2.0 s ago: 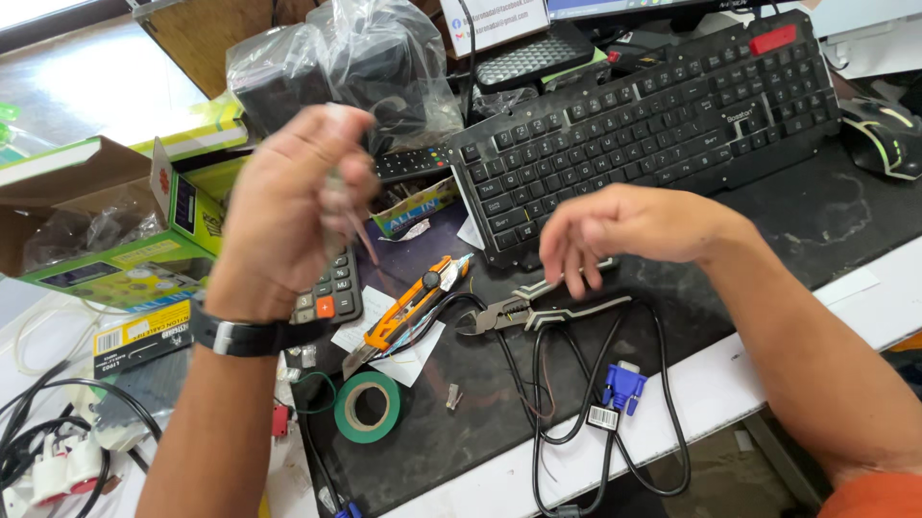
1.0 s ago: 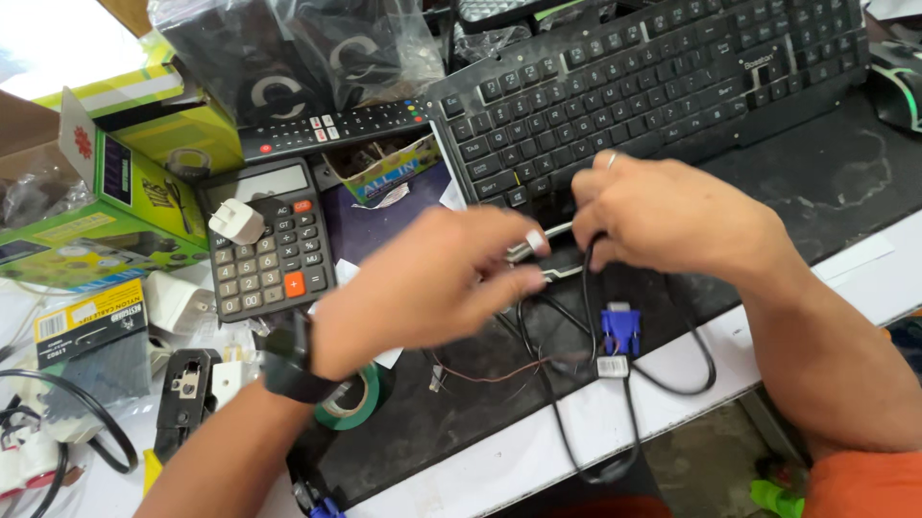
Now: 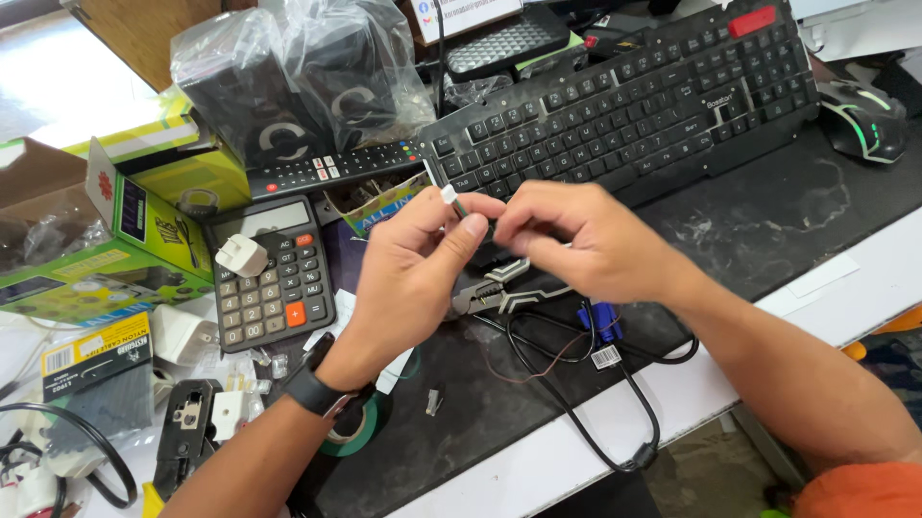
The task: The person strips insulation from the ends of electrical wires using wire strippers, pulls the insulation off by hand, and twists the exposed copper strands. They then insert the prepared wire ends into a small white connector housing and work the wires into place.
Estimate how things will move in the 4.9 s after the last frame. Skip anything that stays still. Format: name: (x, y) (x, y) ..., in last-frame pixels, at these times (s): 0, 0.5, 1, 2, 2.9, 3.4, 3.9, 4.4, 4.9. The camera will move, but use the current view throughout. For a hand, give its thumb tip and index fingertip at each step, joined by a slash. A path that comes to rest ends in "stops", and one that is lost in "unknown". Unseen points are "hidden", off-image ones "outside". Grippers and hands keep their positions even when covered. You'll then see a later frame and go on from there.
white connector with thin colored wires: (464, 216) (481, 246) (493, 253) (506, 257) (506, 256) (503, 260) (515, 249) (507, 235) (514, 249)
left hand: (479, 224)/(497, 213) (482, 223)/(492, 207) (483, 224)/(492, 218) (496, 233)/(504, 203) (496, 240)/(504, 229) (498, 240)/(492, 237) (490, 234)/(484, 228) (469, 220)/(491, 218) (487, 236)/(504, 227)
right hand: (522, 242)/(508, 241) (509, 237)/(487, 252) (501, 254)/(500, 261) (518, 225)/(502, 215) (515, 231)/(507, 233) (514, 233)/(502, 242) (522, 225)/(508, 233) (521, 230)/(514, 234) (512, 251)/(513, 227)

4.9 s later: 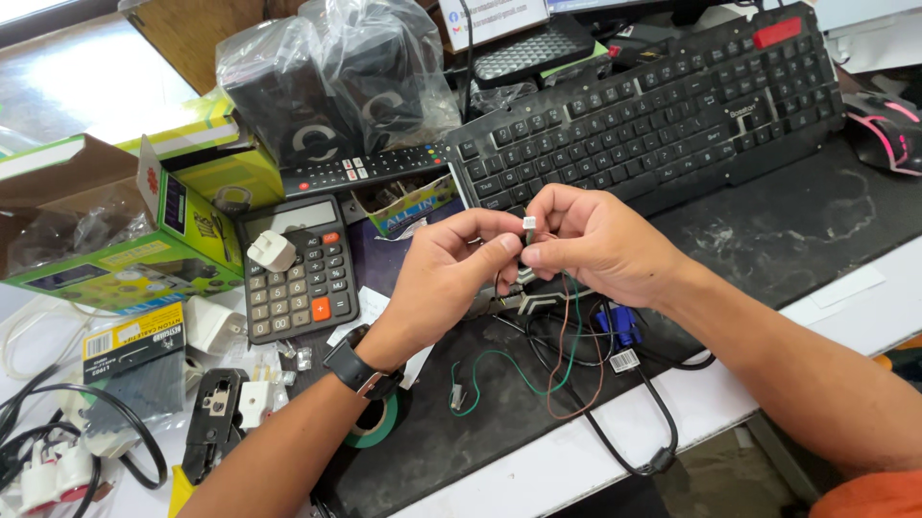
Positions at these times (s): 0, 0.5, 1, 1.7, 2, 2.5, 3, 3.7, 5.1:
white connector with thin colored wires: (533, 252) (566, 253) (561, 295) (596, 174) (613, 178) (593, 198) (529, 274) (522, 255) (506, 274)
left hand: (507, 239)/(524, 230) (512, 243)/(520, 222) (524, 261)/(519, 253) (501, 310)/(491, 290) (463, 386)/(478, 385) (502, 361)/(511, 292) (515, 247)/(512, 241) (512, 240)/(509, 232) (516, 248)/(498, 251)
right hand: (532, 254)/(532, 231) (533, 226)/(529, 219) (520, 255)/(521, 248) (636, 106)/(650, 109) (676, 76)/(688, 78) (616, 165)/(619, 162) (525, 263)/(523, 259) (541, 214)/(525, 187) (535, 255)/(515, 236)

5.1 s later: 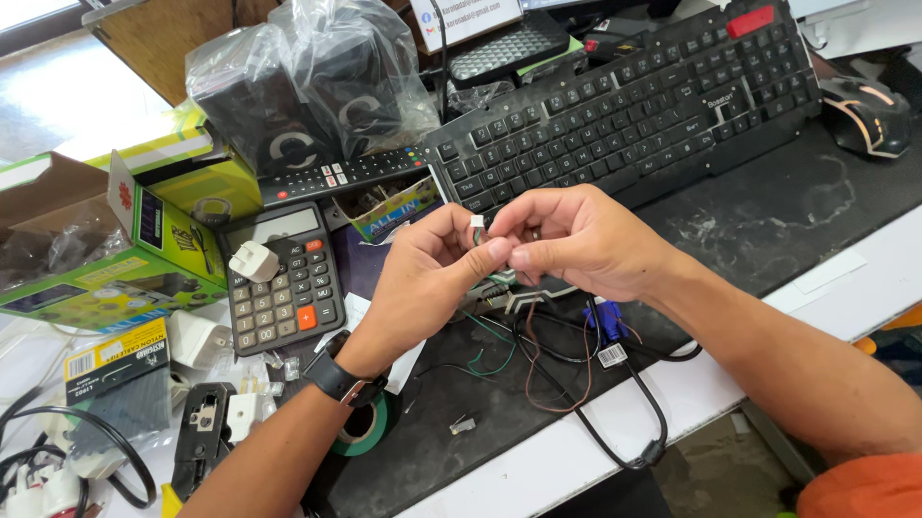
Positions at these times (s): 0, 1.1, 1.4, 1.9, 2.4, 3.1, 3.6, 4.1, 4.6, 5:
white connector with thin colored wires: (493, 273) (504, 252) (496, 268) (489, 238) (499, 249) (476, 251) (501, 240) (513, 244) (509, 239) (505, 228)
left hand: (501, 247)/(484, 251) (503, 249)/(510, 217) (505, 255)/(492, 239) (484, 228)/(463, 212) (492, 233)/(490, 203) (445, 207)/(439, 174) (492, 240)/(483, 183) (500, 244)/(511, 229) (495, 243)/(492, 212) (499, 243)/(492, 222)
right hand: (521, 254)/(500, 235) (519, 242)/(513, 242) (519, 247)/(516, 252) (508, 242)/(515, 252) (514, 248)/(513, 253) (520, 256)/(528, 277) (524, 213)/(498, 219) (517, 251)/(491, 226) (522, 241)/(494, 222) (517, 216)/(509, 218)

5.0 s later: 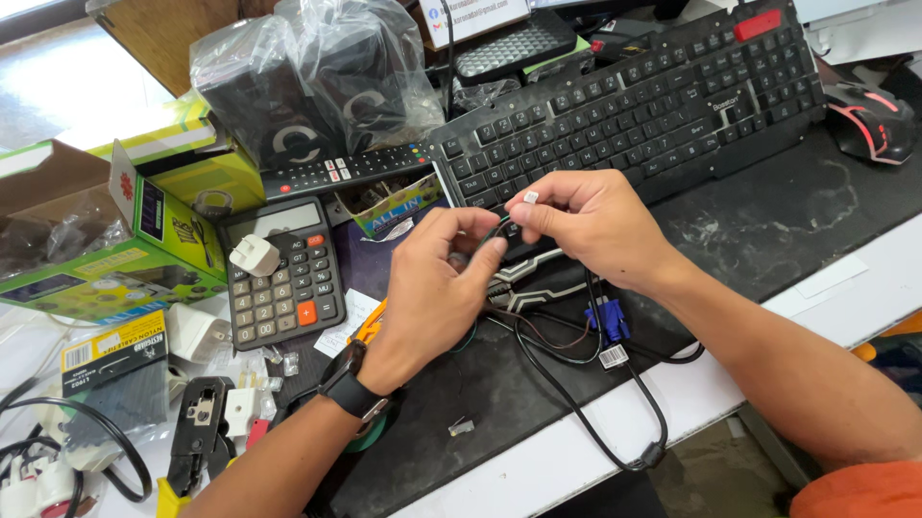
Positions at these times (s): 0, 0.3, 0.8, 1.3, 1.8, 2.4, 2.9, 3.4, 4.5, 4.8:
white connector with thin colored wires: (507, 227) (514, 224) (501, 231) (493, 249) (493, 234) (477, 234) (513, 241) (507, 230) (589, 239) (555, 181)
left hand: (501, 242)/(494, 221) (514, 260)/(516, 242) (507, 248)/(499, 229) (483, 218)/(486, 246) (491, 229)/(491, 227) (466, 209)/(464, 202) (501, 246)/(508, 221) (496, 238)/(492, 222) (572, 394)/(549, 257) (539, 277)/(536, 251)
right hand: (520, 215)/(511, 217) (526, 199)/(520, 210) (515, 232)/(500, 198) (514, 253)/(504, 240) (510, 240)/(507, 235) (498, 275)/(483, 262) (513, 225)/(496, 226) (516, 223)/(508, 223) (568, 156)/(561, 146) (554, 177)/(536, 149)

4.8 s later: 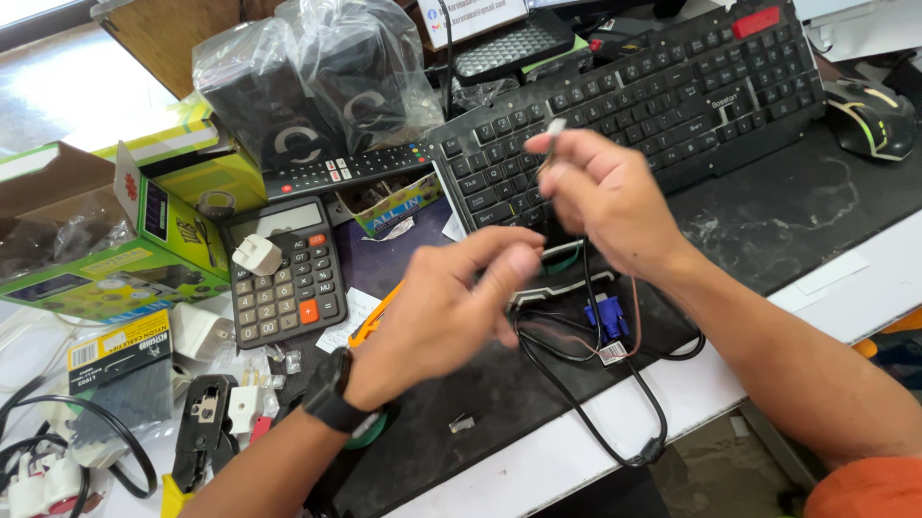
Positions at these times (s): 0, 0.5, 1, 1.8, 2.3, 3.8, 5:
white connector with thin colored wires: (555, 180) (506, 255) (483, 241) (483, 239) (480, 234) (439, 208) (440, 204)
left hand: (538, 276)/(536, 249) (504, 236)/(495, 236) (472, 216)/(468, 226) (468, 216)/(464, 221) (458, 208)/(462, 207) (410, 194)/(424, 196) (390, 182)/(405, 173)
right hand: (554, 176)/(536, 148) (519, 253)/(504, 221) (509, 258)/(499, 238) (510, 251)/(490, 242) (508, 262)/(494, 266) (608, 220)/(562, 214) (576, 249)/(527, 278)

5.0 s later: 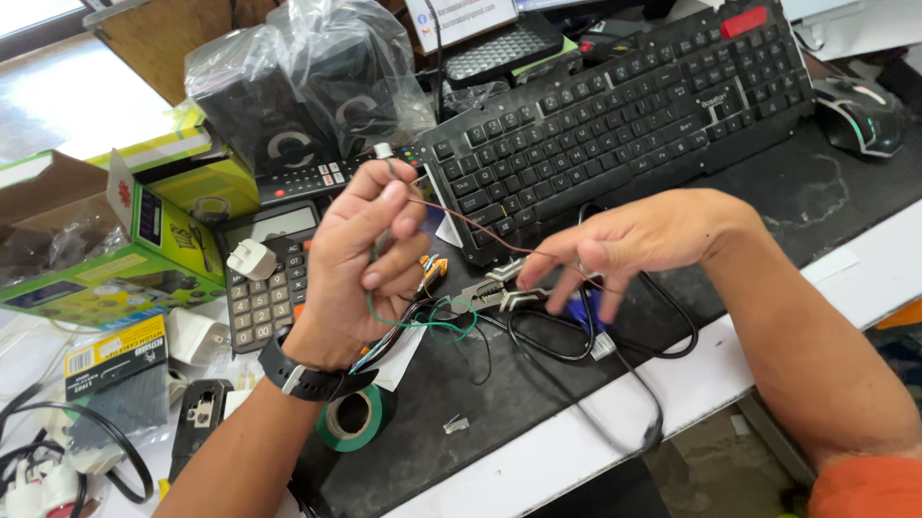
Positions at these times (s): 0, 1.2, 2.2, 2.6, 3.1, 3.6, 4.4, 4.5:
white connector with thin colored wires: (432, 206) (485, 211) (494, 213) (505, 196) (495, 192) (478, 222) (457, 211) (458, 212)
left hand: (382, 185)/(398, 176) (476, 229)/(459, 211) (473, 224)/(463, 228) (520, 296)/(544, 244) (523, 268)/(524, 256) (471, 223)/(469, 232) (451, 216)/(446, 216) (449, 211)/(443, 211)
right hand: (568, 248)/(522, 279) (473, 205)/(474, 223) (498, 200)/(503, 207) (507, 180)/(508, 190) (508, 191)/(493, 182) (491, 246)/(482, 209) (497, 216)/(501, 209) (495, 224)/(498, 216)

